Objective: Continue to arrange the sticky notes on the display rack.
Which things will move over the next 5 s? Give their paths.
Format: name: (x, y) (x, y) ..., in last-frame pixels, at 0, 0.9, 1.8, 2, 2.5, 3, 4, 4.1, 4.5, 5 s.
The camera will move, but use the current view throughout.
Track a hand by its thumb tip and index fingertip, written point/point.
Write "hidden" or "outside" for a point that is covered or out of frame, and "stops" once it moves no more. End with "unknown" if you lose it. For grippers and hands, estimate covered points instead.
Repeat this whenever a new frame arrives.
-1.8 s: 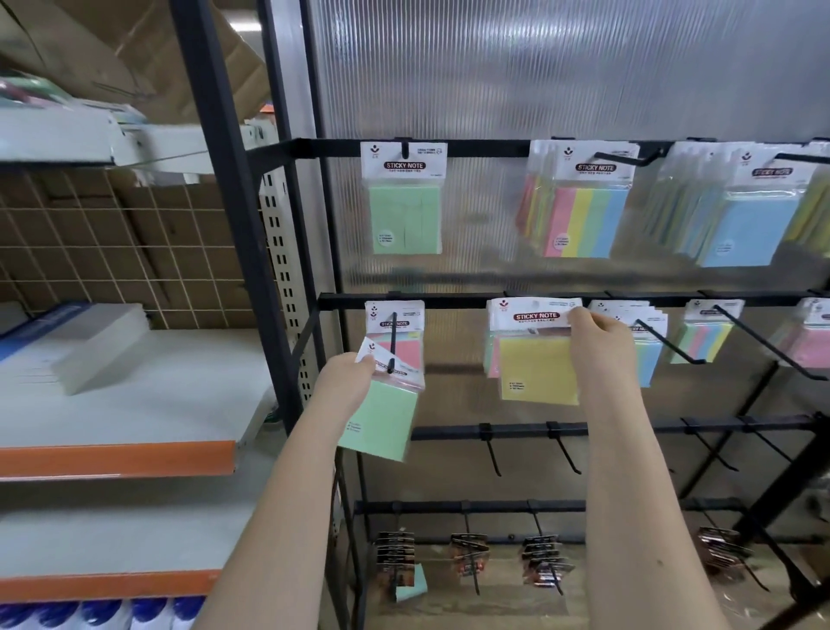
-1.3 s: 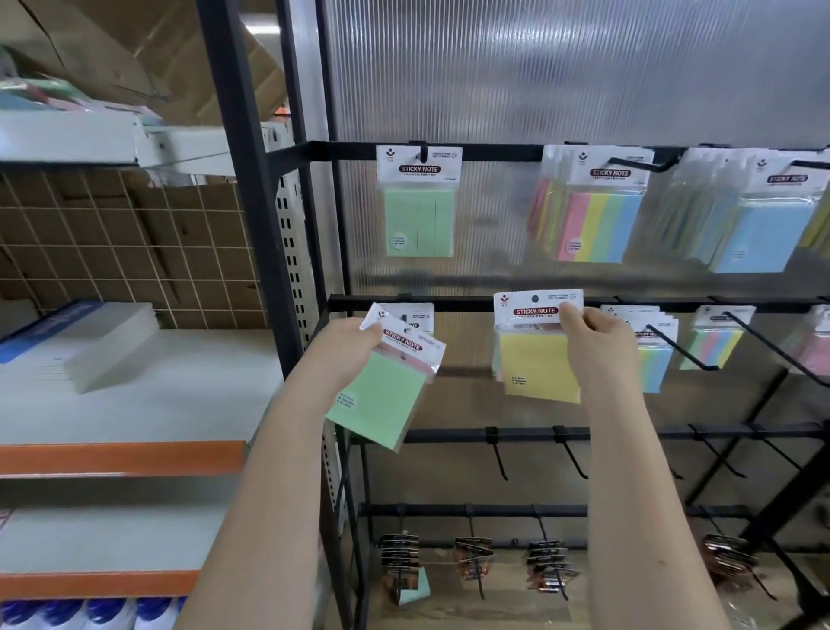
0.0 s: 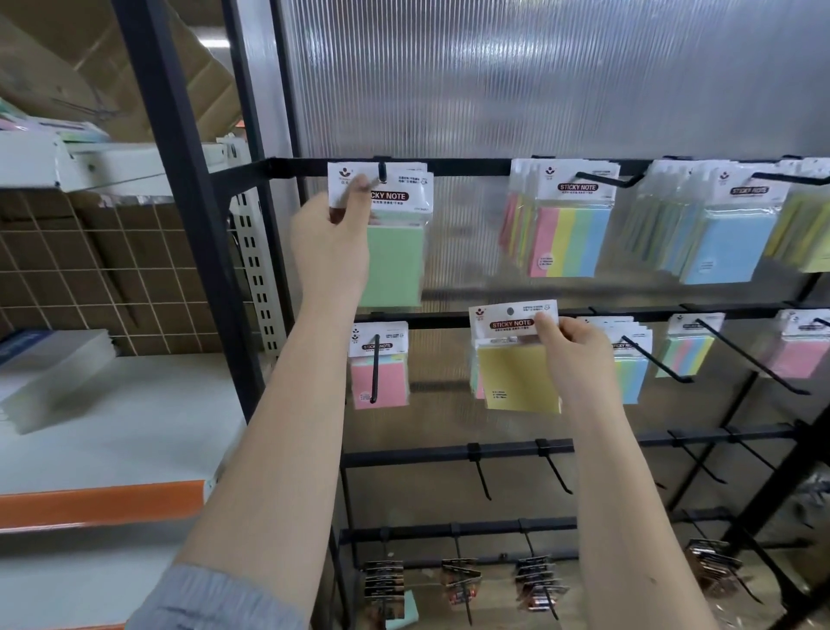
yellow sticky note pack: (519, 357) (521, 353) (752, 425) outside outside outside outside outside stops
left hand: (363, 167)/(370, 202) (366, 206)/(344, 214) (527, 335)/(527, 342) (614, 348)/(603, 354) (739, 350)/(730, 360) (720, 313)/(712, 320) (717, 312)/(703, 314) (714, 315)/(700, 317) (716, 314)/(710, 319) (748, 323)/(748, 327)
right hand: (543, 311)/(545, 353) (548, 308)/(561, 341) outside/(809, 428) outside outside outside outside outside outside outside

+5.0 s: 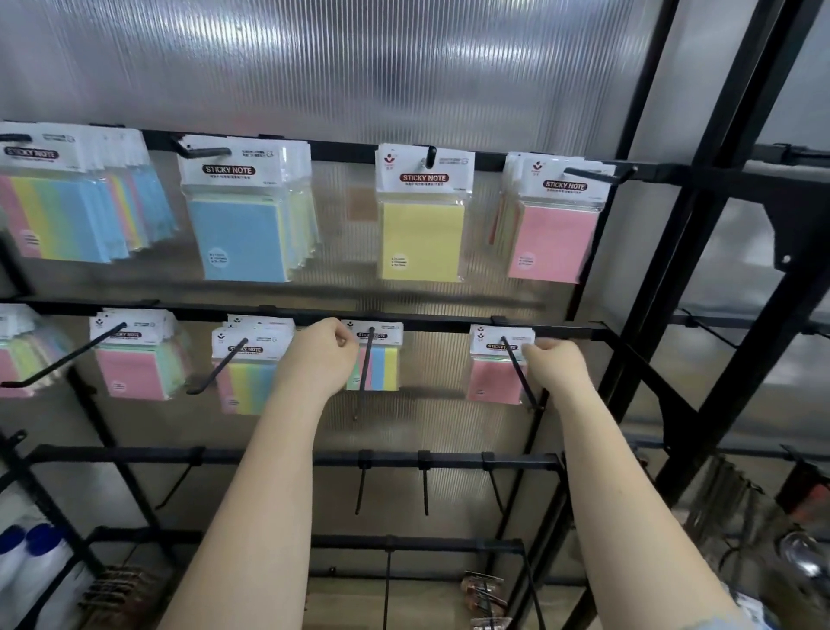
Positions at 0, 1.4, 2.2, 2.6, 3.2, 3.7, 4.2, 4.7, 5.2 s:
pink sticky note pack: (498, 365) (540, 436) (558, 449) (555, 427) (535, 402) (561, 370) (604, 250) (597, 245) (557, 226)
green-pink-blue-yellow striped sticky note pack: (376, 357) (376, 357) (376, 359) (370, 393) (331, 448) (341, 415) (359, 362) (372, 331) (378, 317)
left hand: (346, 332)/(353, 337) (370, 349)/(370, 363) (352, 339)/(361, 356) (344, 357)/(345, 383) (345, 376)/(315, 406) (350, 339)/(337, 376) (350, 283)/(341, 323) (358, 249)/(350, 290) (360, 233)/(351, 272)
right hand: (528, 349)/(516, 358) (565, 389)/(559, 414) (588, 385)/(582, 421) (589, 363)/(581, 401) (574, 345)/(562, 380) (602, 313)/(576, 349) (651, 182)/(627, 219) (635, 174)/(628, 215) (593, 175)/(588, 200)

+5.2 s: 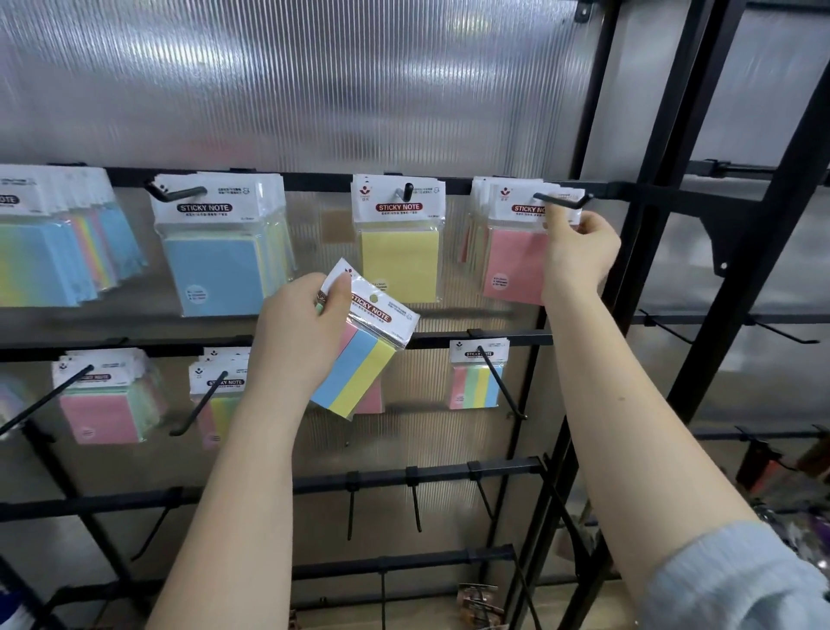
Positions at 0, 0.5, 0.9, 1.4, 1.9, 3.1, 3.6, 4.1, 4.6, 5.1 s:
green-pink-blue-yellow striped sticky note pack: (363, 343) (385, 347) (294, 379) outside outside outside outside (3, 242) stops
left hand: (342, 264)/(334, 301) (356, 267)/(345, 310) (252, 288)/(229, 358) outside outside outside outside outside outside outside
right hand: (553, 197)/(550, 220) (554, 211)/(559, 203) (524, 293)/(536, 275) (240, 438)/(251, 400) (22, 445)/(52, 410) (177, 360)/(190, 344) (174, 363)/(189, 348) (163, 353)/(179, 341) (119, 371)/(141, 357) (107, 383)/(142, 369)

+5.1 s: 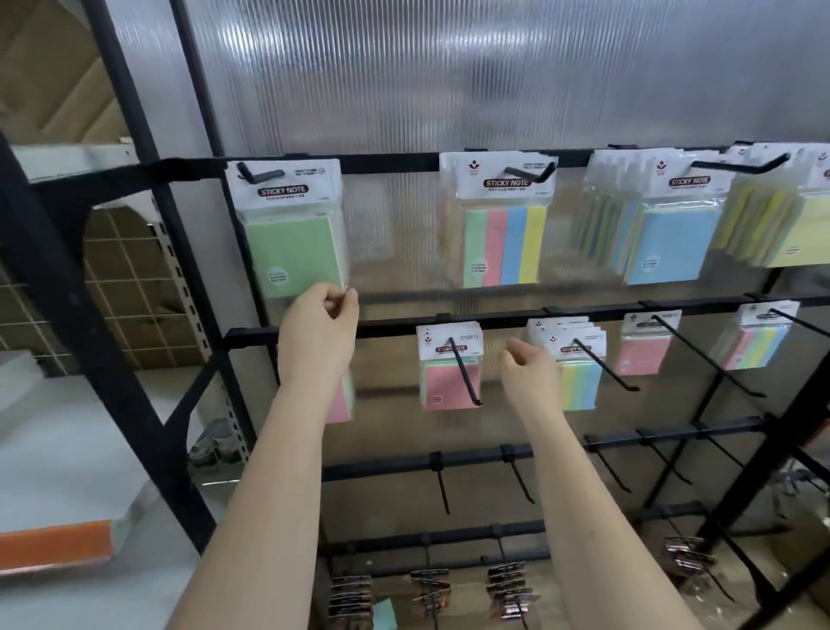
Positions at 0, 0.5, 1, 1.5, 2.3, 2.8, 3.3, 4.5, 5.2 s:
pink sticky note pack: (450, 366) (450, 366) (449, 390) (477, 424) (500, 435) (499, 435) (471, 466) outside outside
pink sticky note pack: (338, 396) (338, 396) (338, 396) (338, 396) (316, 391) (316, 398) (295, 454) (524, 453) outside
left hand: (349, 284)/(352, 301) (295, 323)/(292, 333) (303, 333)/(301, 345) (281, 348)/(285, 348) (295, 380)/(295, 392) (291, 367)/(298, 385) (270, 392)/(285, 402) (513, 360)/(510, 402) outside
right hand: (509, 351)/(511, 339) (473, 362)/(479, 356) (472, 363)/(469, 388) (501, 376)/(503, 402) (524, 361)/(533, 399) (527, 362)/(536, 398) (499, 390)/(488, 432) outside outside

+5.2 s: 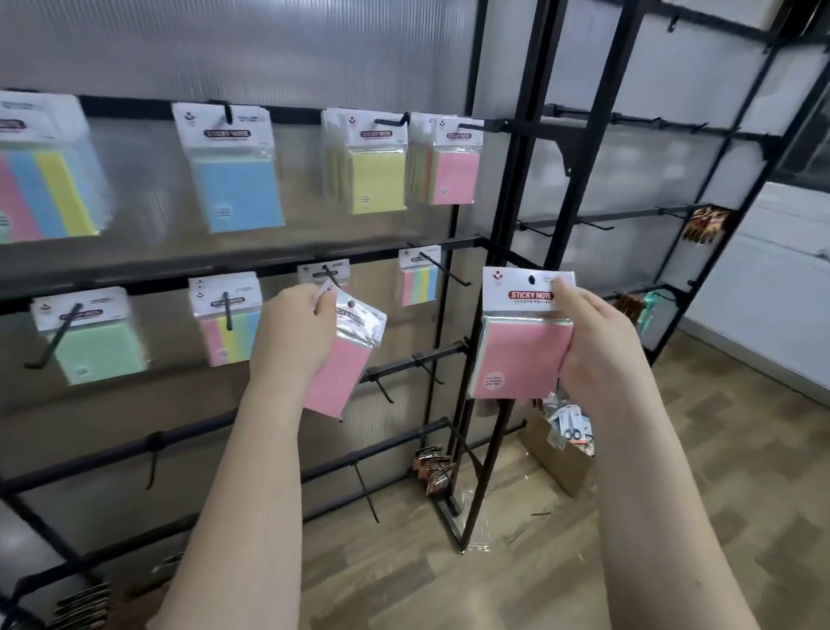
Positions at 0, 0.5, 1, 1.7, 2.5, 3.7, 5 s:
pink sticky note pack: (523, 335) (525, 214) (500, 161) (472, 166) (462, 162) hidden hidden
pink sticky note pack: (342, 353) (396, 271) (400, 267) (415, 269) (429, 256) (477, 173) (462, 163)
left hand: (324, 284)/(319, 321) (383, 223)/(380, 243) (387, 216)/(383, 240) (394, 217)/(398, 242) (414, 202)/(412, 227) (480, 123)/(465, 144) (420, 203)/(420, 215)
right hand: (552, 278)/(533, 294) (550, 166)/(537, 181) (521, 114)/(508, 125) (492, 121)/(484, 138) (505, 194)/(494, 178) (487, 269)/(482, 253) (440, 264)/(432, 268)

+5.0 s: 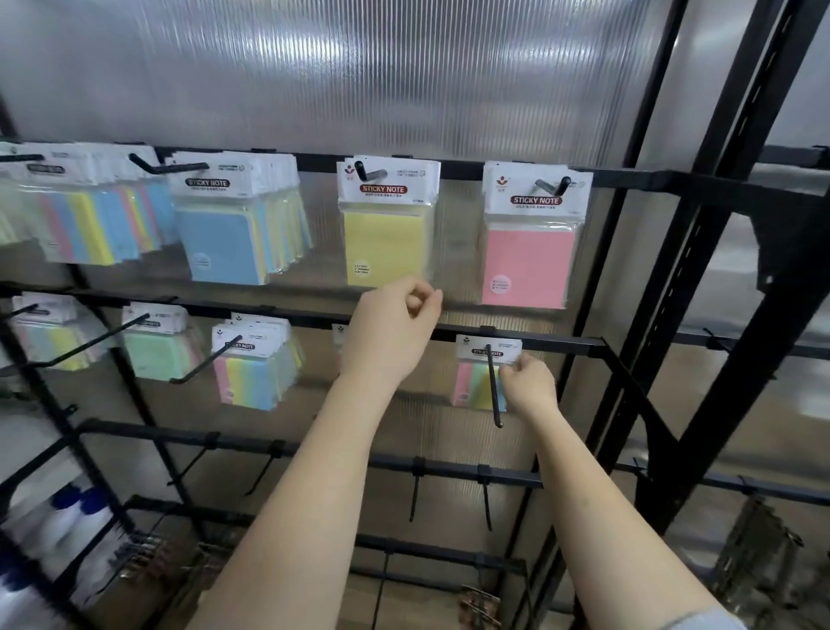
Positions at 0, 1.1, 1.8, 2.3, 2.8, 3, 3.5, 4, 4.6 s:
pink-green-yellow-blue striped sticky note pack: (482, 374) (487, 421) (515, 452) (512, 453) (510, 450) (504, 441) (496, 419) (523, 383) (557, 326)
pink sticky note pack: (343, 361) (343, 361) (343, 361) (335, 363) (328, 386) (312, 412) (246, 490) (215, 474) (264, 405)
left hand: (435, 288)/(434, 303) (361, 344)/(363, 359) (335, 353)/(336, 360) (344, 345)/(341, 347) (331, 348)/(342, 354) (319, 356)/(325, 364) (288, 382)/(299, 389) (285, 347)/(295, 362) (312, 295)/(318, 328)
right hand: (509, 368)/(502, 369) (523, 388)/(517, 412) (524, 366)/(534, 403) (515, 364)/(527, 407) (514, 364)/(523, 401) (517, 359)/(521, 397) (515, 348)/(500, 376) (559, 319)/(537, 352) (605, 248)/(594, 315)

